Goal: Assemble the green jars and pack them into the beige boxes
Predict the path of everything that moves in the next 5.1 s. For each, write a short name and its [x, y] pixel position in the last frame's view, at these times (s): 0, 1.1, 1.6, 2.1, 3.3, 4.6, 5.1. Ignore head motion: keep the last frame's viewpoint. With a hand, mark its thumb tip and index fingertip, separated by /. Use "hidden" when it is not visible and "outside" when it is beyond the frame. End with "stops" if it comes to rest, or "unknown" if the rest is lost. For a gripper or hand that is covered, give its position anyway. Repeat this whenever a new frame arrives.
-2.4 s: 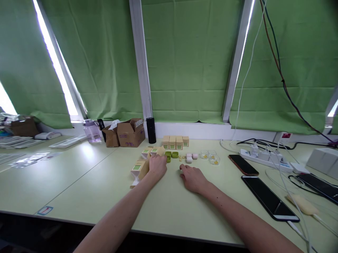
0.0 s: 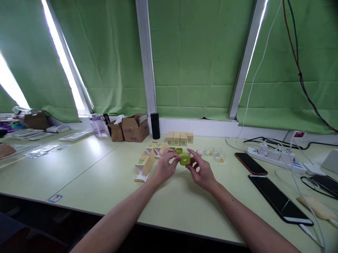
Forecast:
green jar shell: [185, 160] [185, 161] [175, 150] [177, 151] [183, 156] [184, 159] [185, 160]
small pale yellow pin insert: [185, 156] [185, 156] [185, 156] [185, 155] [192, 154] [186, 158] hidden
left hand: [180, 156]/[180, 160] [183, 164]/[189, 156] [177, 154]/[175, 145] [179, 157]/[175, 147] [183, 162]/[181, 151] [186, 166]/[185, 154] [186, 168]/[186, 155]
right hand: [189, 166]/[186, 151] [189, 160]/[187, 157] [192, 168]/[185, 162] [189, 163]/[185, 163] [196, 150]/[197, 158] [191, 159]/[187, 158] [191, 159]/[188, 161]

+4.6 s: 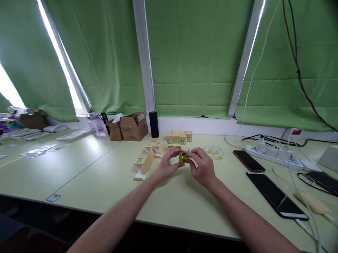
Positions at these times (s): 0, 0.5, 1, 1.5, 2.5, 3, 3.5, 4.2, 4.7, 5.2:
left hand: [184, 164]/[183, 152] [185, 166]/[185, 154] [185, 166]/[185, 154] [185, 166]/[185, 154] [184, 165]/[184, 154] [184, 164]/[182, 152] [180, 156]/[180, 152] [180, 157]/[180, 160] stops
right hand: [190, 158]/[185, 156] [189, 157]/[186, 159] [190, 158]/[187, 161] [188, 158]/[186, 161] [189, 160]/[184, 158] [189, 165]/[183, 150] [190, 160]/[186, 149] [189, 162]/[185, 153] stops

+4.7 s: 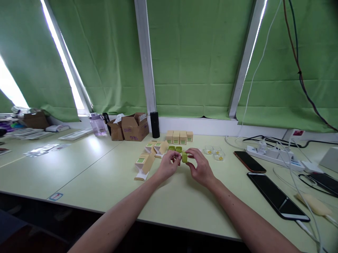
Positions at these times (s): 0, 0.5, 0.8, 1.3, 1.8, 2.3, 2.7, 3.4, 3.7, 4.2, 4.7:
left hand: [181, 157]/[180, 160] [181, 157]/[180, 159] [180, 156]/[179, 159] [180, 156]/[179, 159] [179, 155]/[178, 159] [177, 156]/[178, 149] [184, 162]/[184, 152] stops

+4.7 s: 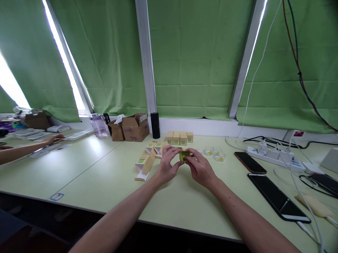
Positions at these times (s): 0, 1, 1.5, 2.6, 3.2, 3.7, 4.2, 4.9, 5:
green jar shell: [184, 156] [187, 155] [186, 159] [179, 152] [178, 152] [178, 152] [180, 153] [182, 156] [182, 157]
left hand: [184, 160]/[184, 151] [182, 161]/[184, 150] [187, 164]/[187, 153] [181, 159]/[178, 147] [181, 159]/[178, 147] [182, 160]/[179, 147] [182, 161]/[180, 148] [183, 164]/[183, 152] [183, 164]/[184, 152]
right hand: [189, 161]/[183, 159] [194, 151]/[191, 157] [193, 151]/[190, 160] [197, 157]/[194, 155] [194, 150]/[192, 152] [190, 158]/[194, 151] [190, 155]/[191, 152] [186, 158]/[186, 157] [186, 158]/[186, 158]

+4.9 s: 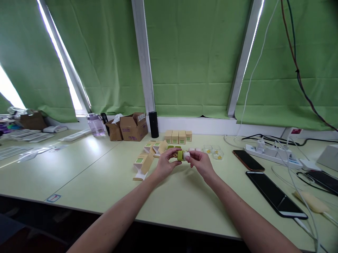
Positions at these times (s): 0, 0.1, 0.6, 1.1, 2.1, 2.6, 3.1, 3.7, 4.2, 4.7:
left hand: [182, 163]/[182, 151] [182, 163]/[182, 151] [184, 165]/[183, 153] [184, 160]/[184, 151] [183, 158]/[187, 152] [183, 156]/[186, 152] [185, 158]/[185, 149] [184, 158]/[185, 151] [179, 153]/[182, 149] [180, 160]/[183, 149]
right hand: [185, 157]/[185, 156] [184, 157]/[185, 157] [184, 157]/[185, 158] [185, 153]/[186, 161] [186, 160]/[180, 153] [185, 160]/[181, 152] [186, 160]/[182, 152] [186, 161]/[180, 151] [185, 159]/[186, 151] [188, 151]/[186, 154]

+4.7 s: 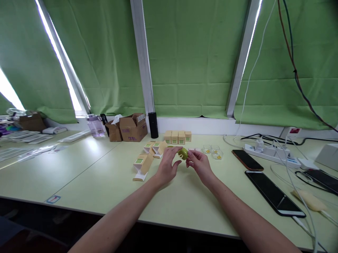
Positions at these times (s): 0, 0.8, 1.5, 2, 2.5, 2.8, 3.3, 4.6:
green jar shell: [183, 153] [180, 153] [175, 151] [174, 148] [173, 148] [173, 148] [175, 149] [180, 154]
white inner jar piece: [187, 156] [183, 153] [179, 151] [176, 150] [176, 150] [176, 150] [178, 152] [182, 157]
clear jar cover with yellow spot: [217, 155] [217, 155] [215, 155] [197, 147] [188, 155] [183, 161] stops
left hand: [179, 160]/[183, 149] [182, 156]/[181, 152] [174, 149]/[178, 153] [171, 147]/[175, 151] [171, 148]/[175, 151] [172, 147]/[175, 151] [174, 149]/[177, 153] [179, 155]/[180, 155]
right hand: [188, 151]/[186, 154] [191, 153]/[192, 159] [218, 158]/[217, 157] [202, 149]/[203, 145] [190, 155]/[191, 148] [181, 163]/[187, 151] [183, 159]/[188, 151] [183, 159]/[187, 151]

